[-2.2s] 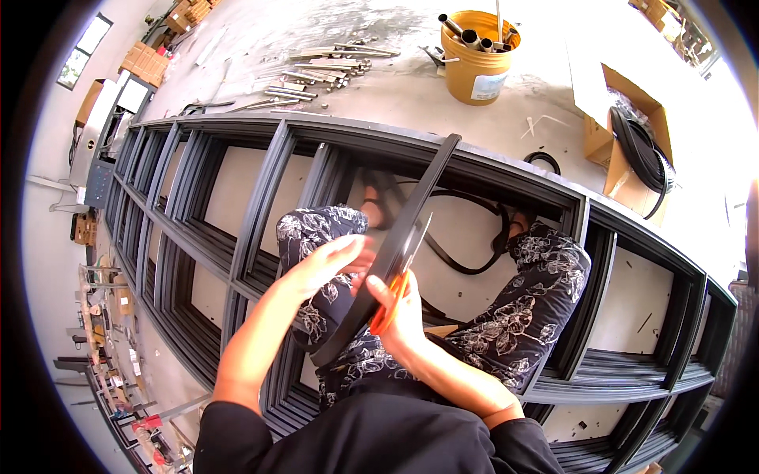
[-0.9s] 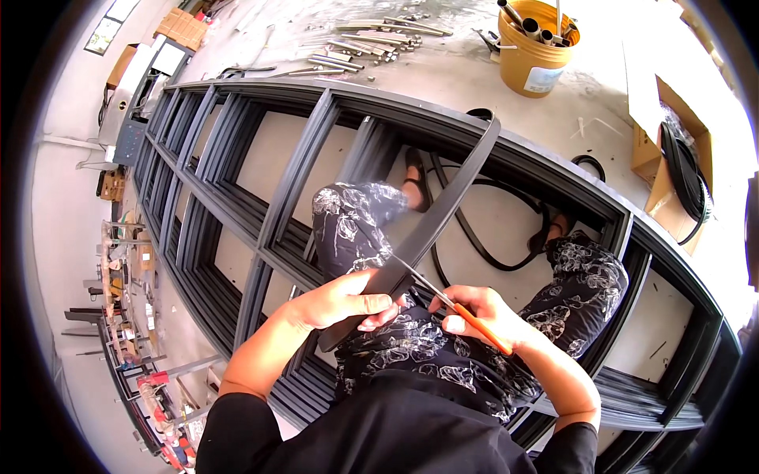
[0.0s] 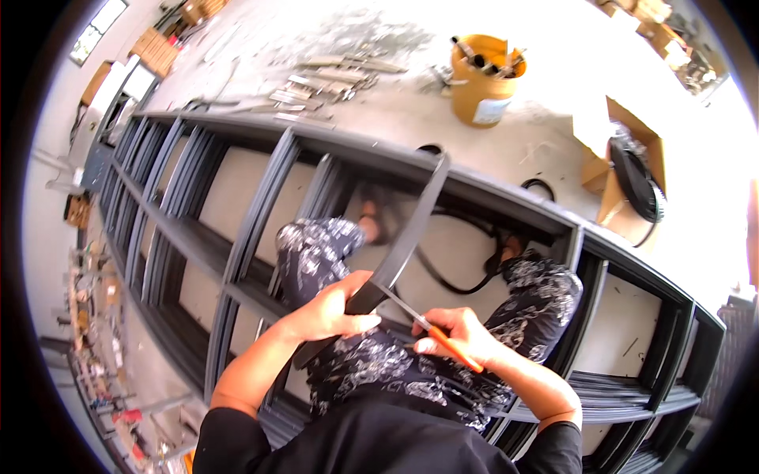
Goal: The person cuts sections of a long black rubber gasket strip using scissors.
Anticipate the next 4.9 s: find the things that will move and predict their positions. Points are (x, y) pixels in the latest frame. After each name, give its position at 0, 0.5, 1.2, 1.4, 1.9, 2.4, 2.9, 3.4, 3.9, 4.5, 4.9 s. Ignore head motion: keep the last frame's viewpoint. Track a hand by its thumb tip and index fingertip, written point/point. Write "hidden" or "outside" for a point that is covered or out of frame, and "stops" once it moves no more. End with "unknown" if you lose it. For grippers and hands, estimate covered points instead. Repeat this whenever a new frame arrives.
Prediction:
orange-handled scissors: (427, 327) (458, 327) (569, 240) (607, 199) (480, 288) (488, 279) (485, 280) (484, 283) (497, 276) (447, 305) (474, 301)
long black rubber gasket strip: (423, 207) (452, 202) (472, 103) (597, 180) (454, 227) (454, 207) (437, 236) (438, 245) (433, 243) (455, 235) (468, 224)
bundle of cut black rubber strips: (353, 308) (356, 316) (196, 59) (431, 100) (403, 203) (390, 207) (381, 218) (390, 226) (299, 305) (421, 331) (453, 334)
left hand: (375, 325)/(380, 278) (412, 308)/(429, 268) (285, 17)/outside (530, 192)/(542, 80) (452, 226)/(457, 167) (425, 216)/(417, 184) (406, 226)/(400, 181) (416, 216)/(405, 180) (290, 312)/(275, 272) (463, 400)/(478, 391) (478, 417)/(495, 413)
right hand: (413, 350)/(419, 333) (440, 345)/(447, 337) (538, 237)/(550, 209) (566, 194)/(605, 133) (451, 271)/(464, 249) (466, 270)/(472, 263) (458, 274)/(474, 267) (457, 278)/(477, 270) (476, 268)/(481, 262) (449, 283)/(423, 292) (461, 284)/(448, 291)

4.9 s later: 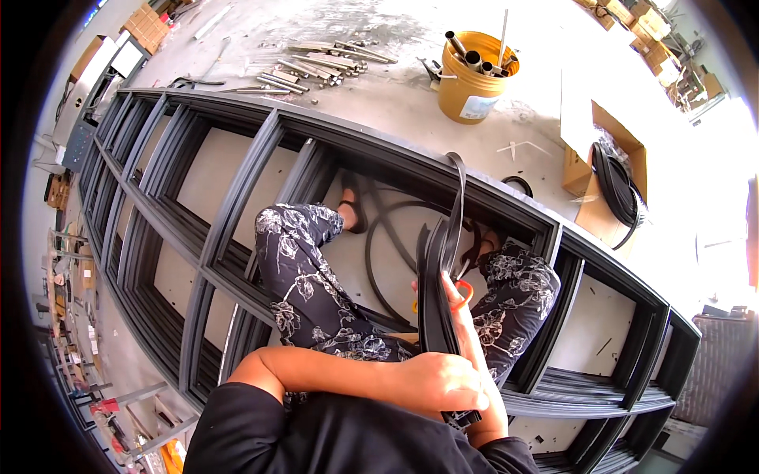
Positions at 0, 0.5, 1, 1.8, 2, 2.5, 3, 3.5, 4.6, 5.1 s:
orange-handled scissors: (455, 292) (470, 235) (491, 228) (526, 249) (524, 250) (531, 243) (547, 255) (520, 258) (429, 255) (433, 257)
long black rubber gasket strip: (457, 213) (474, 193) (497, 198) (518, 208) (516, 206) (517, 205) (536, 211) (514, 205) (428, 177) (428, 179)
bundle of cut black rubber strips: (436, 322) (448, 324) (362, 276) (389, 259) (391, 259) (386, 228) (404, 238) (408, 237) (363, 231) (365, 233)
left hand: (464, 406)/(482, 402) (456, 427)/(478, 421) (245, 275)/(247, 273) (299, 233)/(297, 193) (305, 231)/(303, 193) (259, 180)/(266, 173) (313, 192)/(311, 193) (326, 199)/(328, 200) (379, 236)/(364, 222) (375, 250)/(363, 221)
right hand: (444, 274)/(430, 281) (467, 214)/(450, 219) (481, 206)/(477, 212) (523, 229)/(516, 239) (520, 229)/(514, 239) (533, 220)/(522, 229) (551, 230)/(539, 238) (519, 238)/(508, 235) (397, 267)/(420, 234) (400, 269)/(424, 233)

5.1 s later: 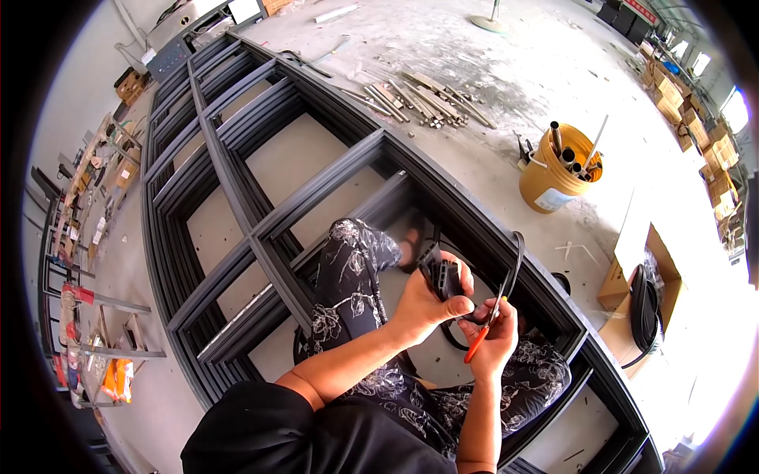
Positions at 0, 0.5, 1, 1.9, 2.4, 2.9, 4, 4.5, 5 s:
orange-handled scissors: (487, 324) (482, 325) (484, 334) (473, 334) (469, 335) (470, 332) (474, 336) (473, 334) (482, 339)
long black rubber gasket strip: (517, 261) (516, 263) (519, 266) (519, 274) (520, 275) (523, 277) (527, 275) (527, 276) (506, 267)
bundle of cut black rubber strips: (448, 284) (443, 286) (454, 293) (455, 295) (456, 283) (473, 279) (487, 290) (486, 284) (437, 275)
left hand: (470, 306)/(459, 276) (455, 308)/(451, 274) (456, 331)/(466, 283) (463, 313)/(464, 276) (476, 285)/(468, 269) (498, 282)/(487, 254) (495, 296)/(502, 283) (501, 312)/(503, 276) (442, 270)/(422, 259)
right hand: (456, 323)/(489, 301) (454, 322)/(483, 306) (455, 327)/(486, 309) (452, 325)/(474, 315) (442, 321)/(476, 312) (462, 328)/(482, 315) (467, 331)/(485, 317) (467, 328)/(480, 317) (482, 325)/(475, 325)

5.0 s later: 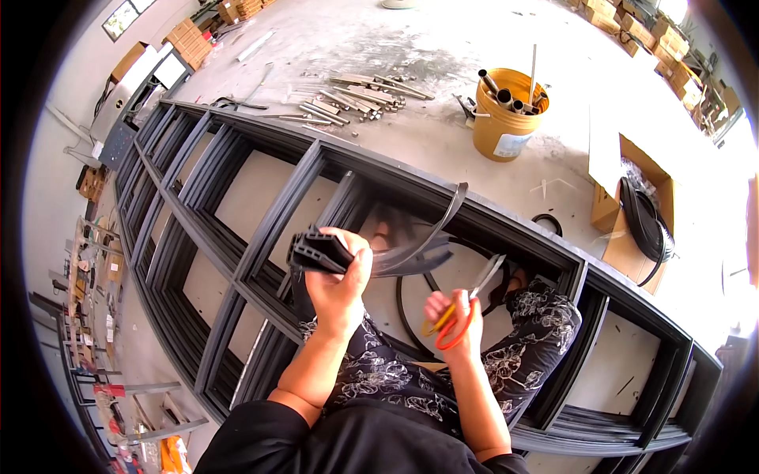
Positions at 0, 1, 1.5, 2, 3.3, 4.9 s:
orange-handled scissors: (465, 306) (472, 244) (488, 237) (556, 264) (484, 295) (490, 322)
long black rubber gasket strip: (436, 228) (481, 214) (497, 212) (539, 202) (490, 230) (473, 228)
bundle of cut black rubber strips: (368, 258) (375, 296) (350, 277) (527, 269) (454, 317) (421, 308)
left hand: (371, 252)/(347, 248) (354, 339)/(320, 315) (230, 269)/(235, 275) (430, 279)/(440, 282) (468, 254)/(465, 250) (449, 288)/(448, 281)
right hand: (459, 292)/(453, 294) (453, 230)/(452, 231) (472, 223)/(479, 220) (535, 245)/(556, 228) (461, 299)/(459, 291) (477, 325)/(481, 312)

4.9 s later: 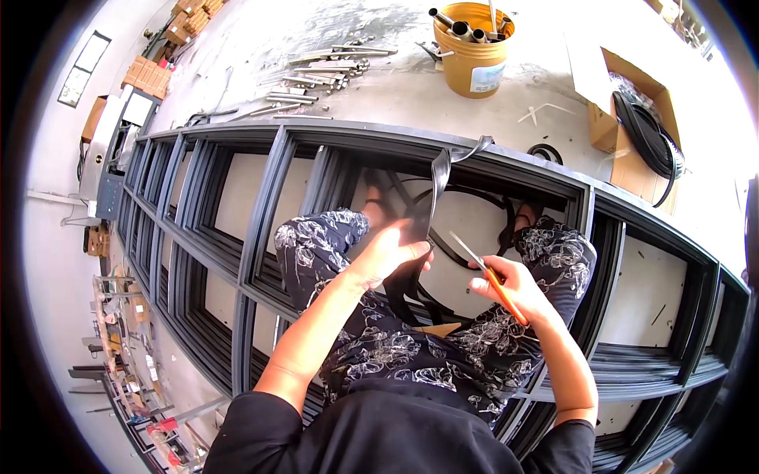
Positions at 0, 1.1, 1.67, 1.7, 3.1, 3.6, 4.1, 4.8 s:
orange-handled scissors: (487, 274) (488, 284) (513, 252) (513, 250) (460, 259) (456, 261) (454, 242) (482, 145)
long black rubber gasket strip: (441, 172) (464, 189) (433, 118) (433, 118) (433, 118) (433, 118) (433, 118) (443, 122)
bundle of cut black rubber strips: (406, 273) (410, 289) (398, 273) (396, 273) (437, 243) (435, 244) (432, 238) (441, 237)
left hand: (430, 245)/(430, 237) (438, 284)/(440, 206) (416, 241)/(428, 225) (412, 239)/(423, 226) (437, 231)/(439, 218) (437, 232)/(436, 217) (436, 220)/(432, 213) (450, 239)/(441, 233)
right hand: (470, 281)/(477, 264) (473, 306)/(483, 285) (495, 262)/(498, 259) (495, 261)/(498, 258) (434, 261)/(447, 243) (430, 264)/(442, 247) (441, 245)/(457, 233) (484, 144)/(490, 143)

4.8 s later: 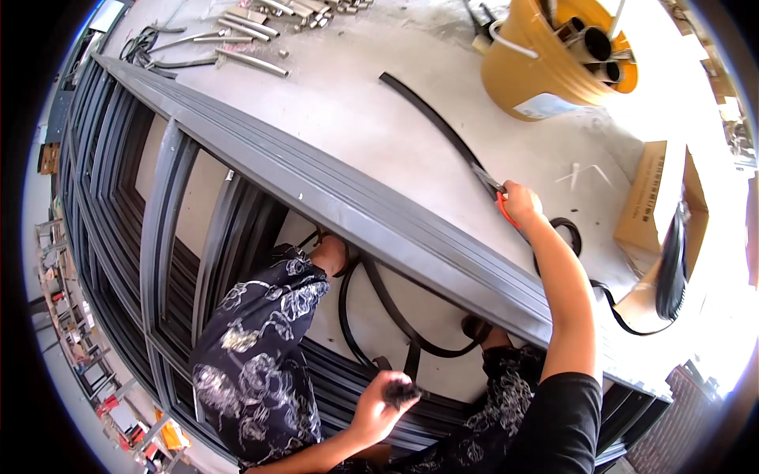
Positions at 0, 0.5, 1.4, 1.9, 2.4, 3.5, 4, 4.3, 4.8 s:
orange-handled scissors: (498, 194) (502, 212) outside outside outside outside outside outside outside
long black rubber gasket strip: (457, 140) (474, 169) hidden outside outside outside outside hidden outside
bundle of cut black rubber strips: (403, 389) (382, 372) (388, 396) (389, 386) outside hidden outside hidden hidden
left hand: (414, 396)/(404, 382) (396, 377)/(386, 365) (402, 420)/(406, 401) (404, 407)/(404, 386) (141, 438)/(118, 400) unknown
right hand: (501, 196)/(509, 195) (501, 219)/(506, 206) outside outside outside outside outside outside outside

